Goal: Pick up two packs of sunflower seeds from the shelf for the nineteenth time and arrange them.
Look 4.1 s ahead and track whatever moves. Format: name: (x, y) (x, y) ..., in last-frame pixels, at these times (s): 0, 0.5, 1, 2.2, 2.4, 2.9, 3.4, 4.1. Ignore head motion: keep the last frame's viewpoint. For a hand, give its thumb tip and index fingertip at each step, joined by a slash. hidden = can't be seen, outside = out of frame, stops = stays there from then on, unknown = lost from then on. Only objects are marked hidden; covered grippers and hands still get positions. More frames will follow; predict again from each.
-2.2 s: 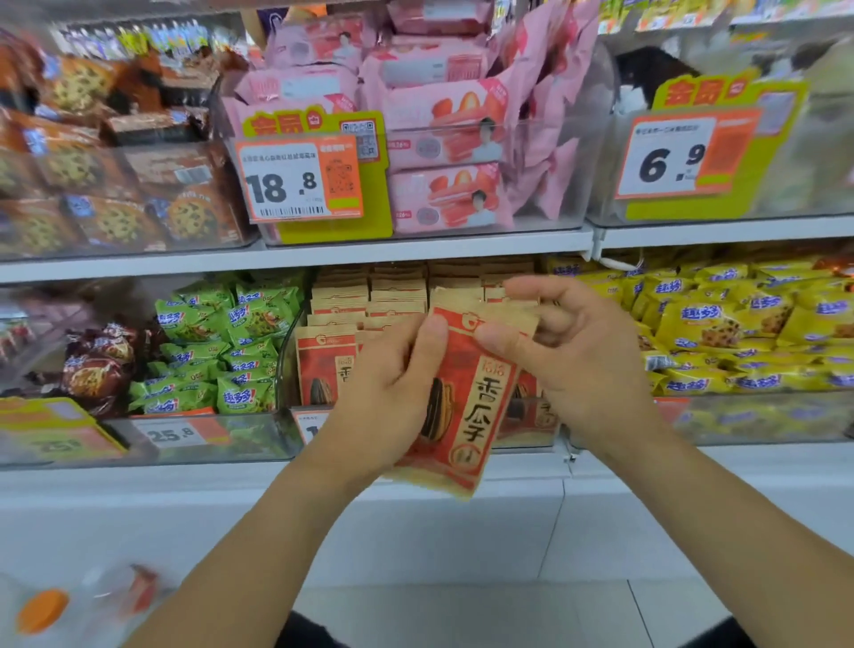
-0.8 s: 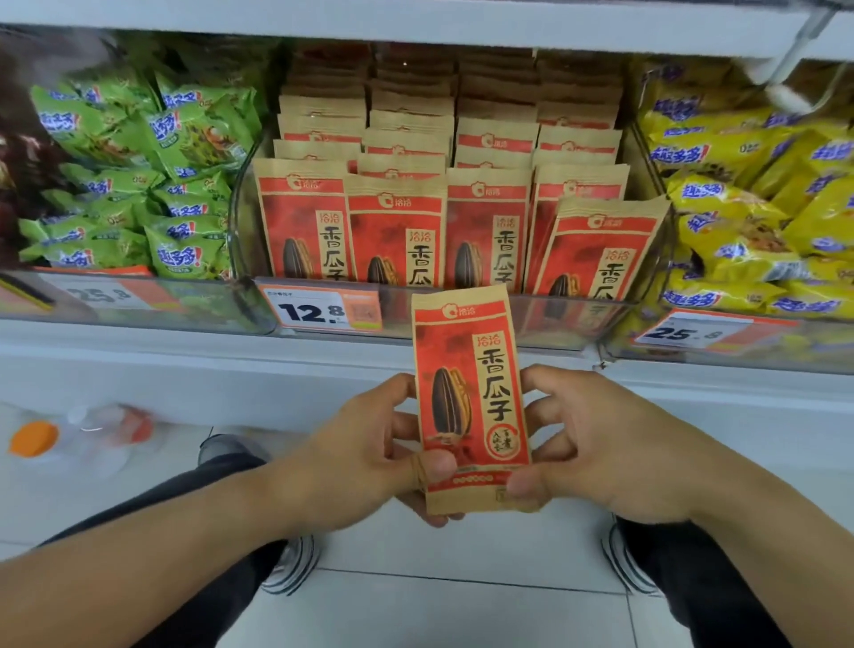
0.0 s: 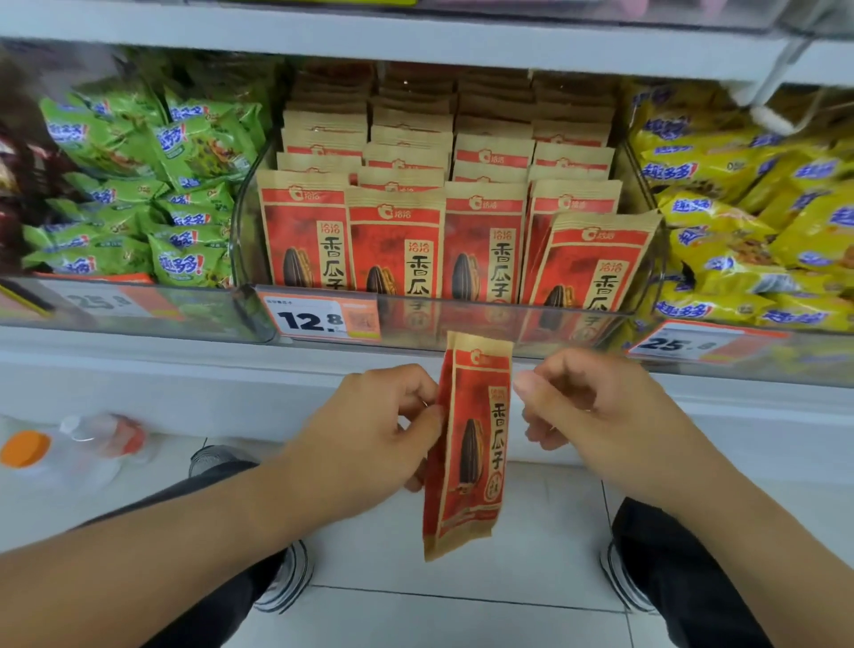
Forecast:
red and tan sunflower seed packs: (468, 444) (472, 464) (492, 447) (462, 477) (472, 467) (469, 459) (482, 441) (481, 484)
left hand: (436, 405)/(442, 423) (473, 398)/(460, 432) (476, 512)/(446, 519) (462, 446)/(473, 460) (448, 432)/(470, 440) (442, 401)/(459, 403) (464, 391)/(471, 374) (466, 404)/(473, 427)
right hand: (514, 380)/(524, 399) (483, 395)/(479, 416) (507, 393)/(501, 421) (460, 537)/(493, 568) (475, 504)/(515, 522) (520, 411)/(515, 425) (527, 389)/(520, 406) (497, 418)/(495, 436)

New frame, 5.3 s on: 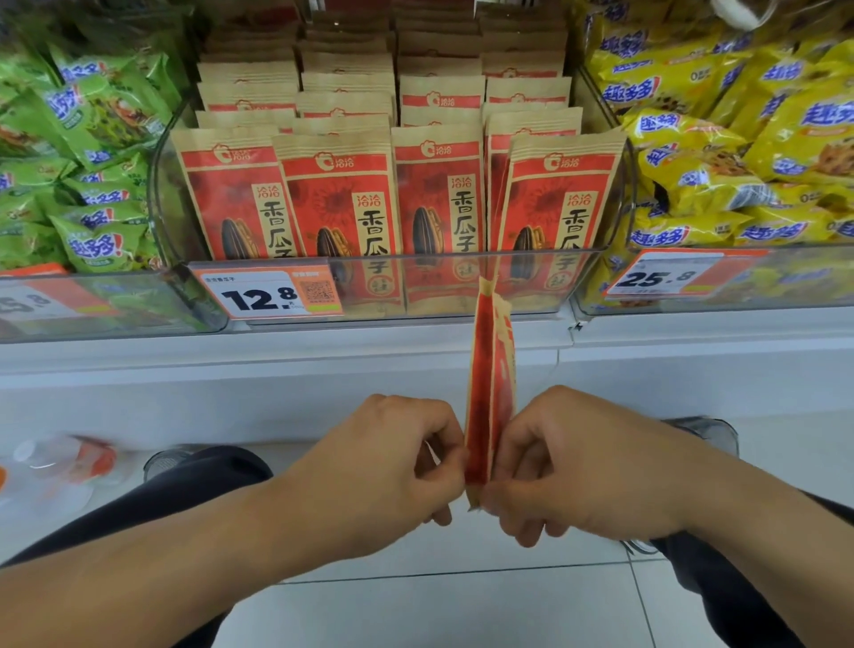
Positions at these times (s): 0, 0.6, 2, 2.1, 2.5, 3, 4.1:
red and tan sunflower seed packs: (488, 394) (467, 426) (444, 451) (445, 453) (452, 467) (479, 412) (478, 396)
left hand: (466, 452)/(464, 471) (493, 388)/(472, 393) (463, 380)/(428, 298) (458, 374)/(426, 296) (440, 364)/(445, 333) (497, 432)/(448, 282) (473, 452)/(468, 304)
right hand: (471, 494)/(496, 512) (489, 514)/(491, 526) (471, 413)/(492, 407) (468, 411)/(493, 406) (465, 401)/(488, 400) (506, 341)/(512, 340) (493, 402)/(487, 307)

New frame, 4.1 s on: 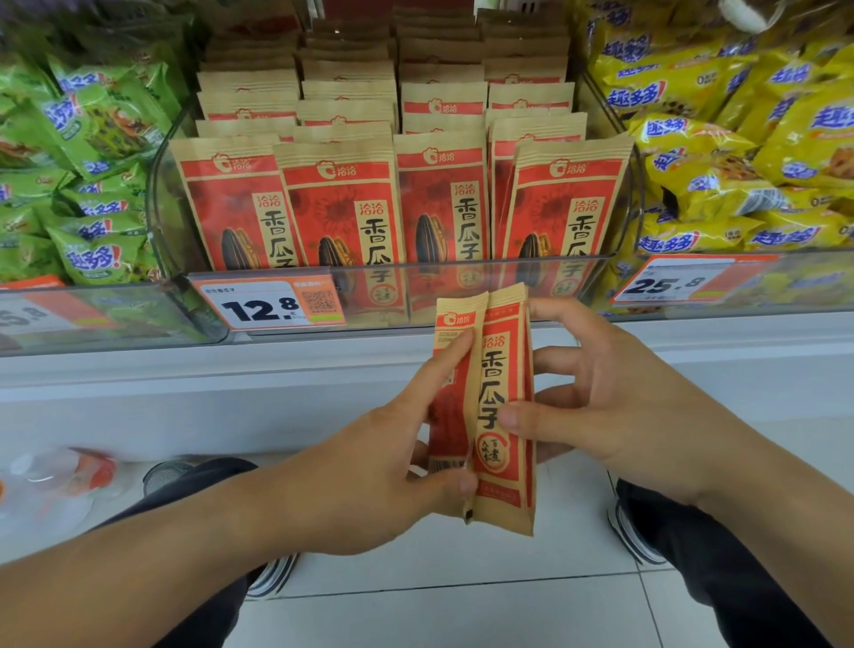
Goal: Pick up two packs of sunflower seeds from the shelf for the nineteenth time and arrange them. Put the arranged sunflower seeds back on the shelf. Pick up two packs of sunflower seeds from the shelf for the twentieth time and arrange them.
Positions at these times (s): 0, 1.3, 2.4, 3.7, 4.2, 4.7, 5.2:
red and tan sunflower seed packs: (486, 408) (539, 135) (443, 237) (447, 257) stops
red and tan sunflower seed packs: (443, 216) (443, 216) (443, 216) outside (538, 374) (544, 465) (534, 451)
left hand: (481, 466)/(475, 314) (322, 217)/(342, 124) (405, 199)/(392, 146) (395, 245)/(429, 204) (389, 247)/(431, 279) (501, 389)/(494, 410) (505, 414)/(500, 407)
right hand: (501, 414)/(494, 316) (554, 165)/(632, 75) (459, 222)/(461, 179) outside (631, 185)/(598, 167) (569, 332)/(564, 307) (559, 413)/(540, 396)

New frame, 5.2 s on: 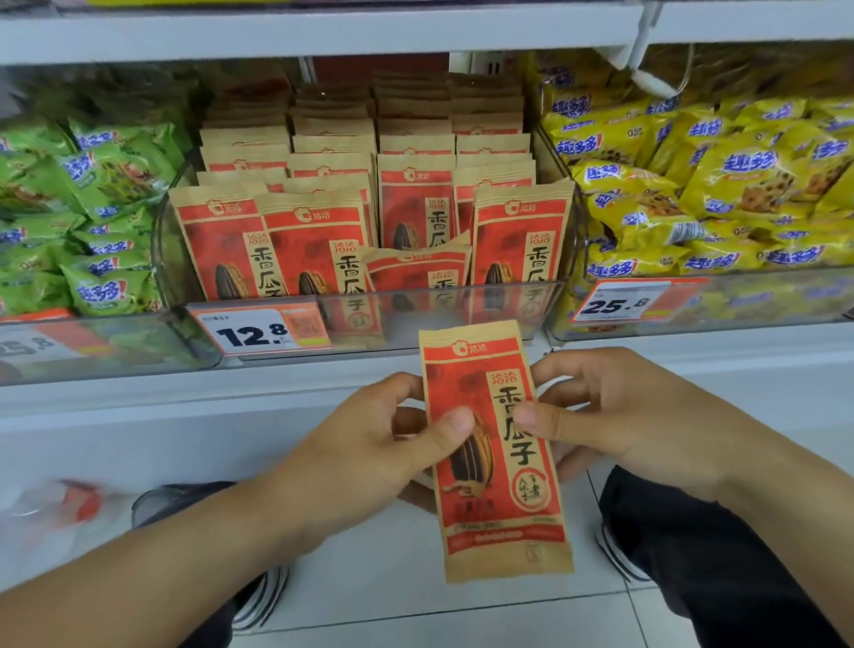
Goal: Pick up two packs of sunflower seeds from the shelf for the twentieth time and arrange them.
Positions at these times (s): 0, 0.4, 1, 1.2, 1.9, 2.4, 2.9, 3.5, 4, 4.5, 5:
red and tan sunflower seed packs: (494, 452) (473, 425) (481, 434) (464, 430) (458, 453) (465, 455) (482, 425) (470, 426) (453, 440) (466, 437) (459, 429)
left hand: (468, 419)/(468, 416) (443, 437)/(446, 414) (404, 375)/(438, 386) (402, 375)/(423, 389) (445, 400)/(448, 420) (461, 411)/(454, 417) (463, 487)/(452, 508) (470, 478)/(460, 495) (471, 427)/(472, 441) (420, 430)/(456, 428) (479, 400)/(473, 350)
right hand: (515, 417)/(502, 405) (523, 490)/(482, 390) (535, 485)/(489, 390) (520, 485)/(487, 411) (475, 384)/(480, 410) (482, 381)/(481, 410) (502, 357)/(502, 383) (483, 481)/(495, 498) (464, 504)/(480, 519) (510, 396)/(511, 403) (485, 382)/(494, 394)

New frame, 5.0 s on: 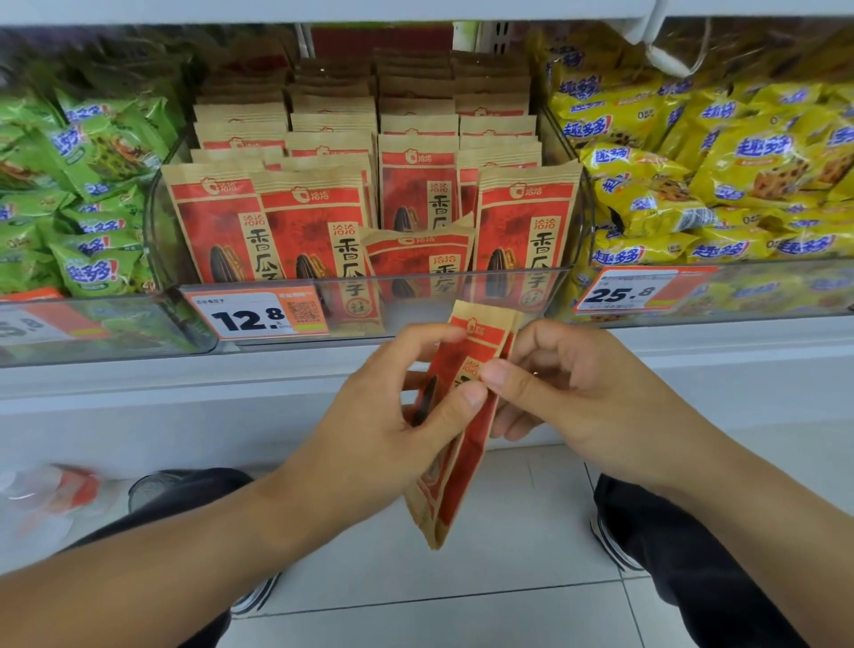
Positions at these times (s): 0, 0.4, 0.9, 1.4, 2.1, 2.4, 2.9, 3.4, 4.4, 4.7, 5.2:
red and tan sunflower seed packs: (460, 417) (456, 445) (463, 426) (451, 412) (456, 411) (460, 405) (468, 422) (460, 409) (440, 448) (446, 446) (464, 397)
left hand: (480, 387)/(475, 337) (455, 362)/(449, 405) (464, 387)/(448, 408) (438, 368)/(424, 395) (455, 483)/(457, 406) (446, 469)/(462, 415) (442, 416)/(454, 426) (410, 396)/(433, 411) (438, 372)/(451, 356) (461, 380)/(461, 353) (482, 474)/(450, 329)
right hand: (487, 369)/(496, 382) (474, 379)/(486, 400) (481, 382)/(490, 391) (458, 452)/(487, 467) (469, 443)/(494, 449) (470, 442)/(497, 448) (453, 475)/(469, 475) (505, 368)/(500, 371) (468, 407)/(479, 404) (478, 393)/(483, 394) (502, 355)/(498, 354)

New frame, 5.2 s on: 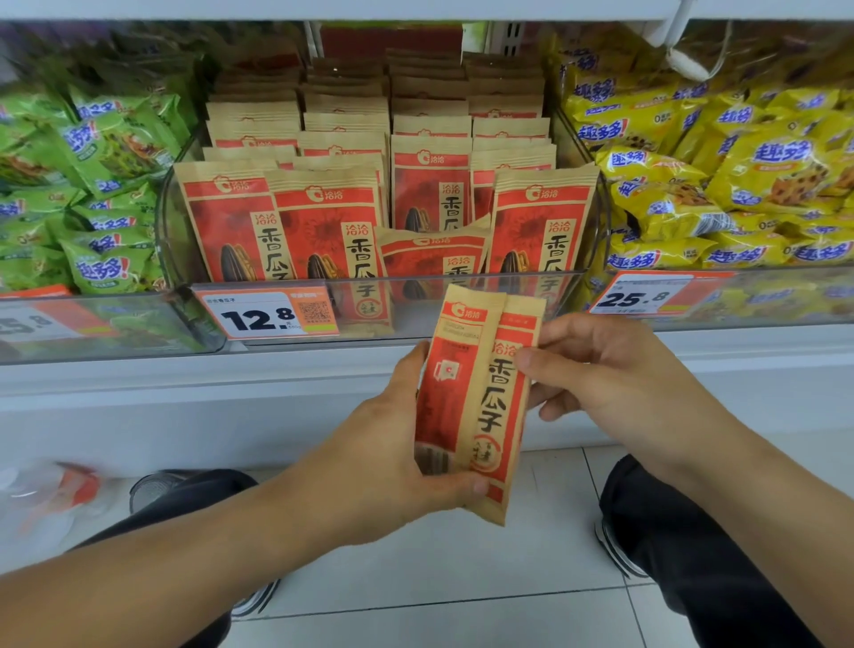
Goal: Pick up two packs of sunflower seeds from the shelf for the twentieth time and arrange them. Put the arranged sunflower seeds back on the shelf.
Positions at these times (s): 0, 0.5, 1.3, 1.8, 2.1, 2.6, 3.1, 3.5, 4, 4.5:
red and tan sunflower seed packs: (478, 401) (471, 393) (457, 399) (481, 378) (460, 298) (430, 181) (436, 167) (430, 203) hidden hidden
red and tan sunflower seed packs: (431, 191) (431, 191) (431, 191) (431, 191) (431, 191) (431, 191) (431, 191) (431, 191) (426, 173) (441, 140)
left hand: (496, 480)/(464, 332) (468, 470)/(467, 377) (509, 483)/(462, 358) (506, 419)/(512, 431) (393, 255)/(351, 178) (387, 221)/(387, 226) (396, 222)/(383, 200) (398, 200)/(393, 132) (393, 211)/(410, 207) (394, 291)/(407, 191)
right hand: (516, 359)/(512, 357) (490, 399)/(481, 336) (494, 396)/(466, 358) (504, 400)/(509, 363) unknown

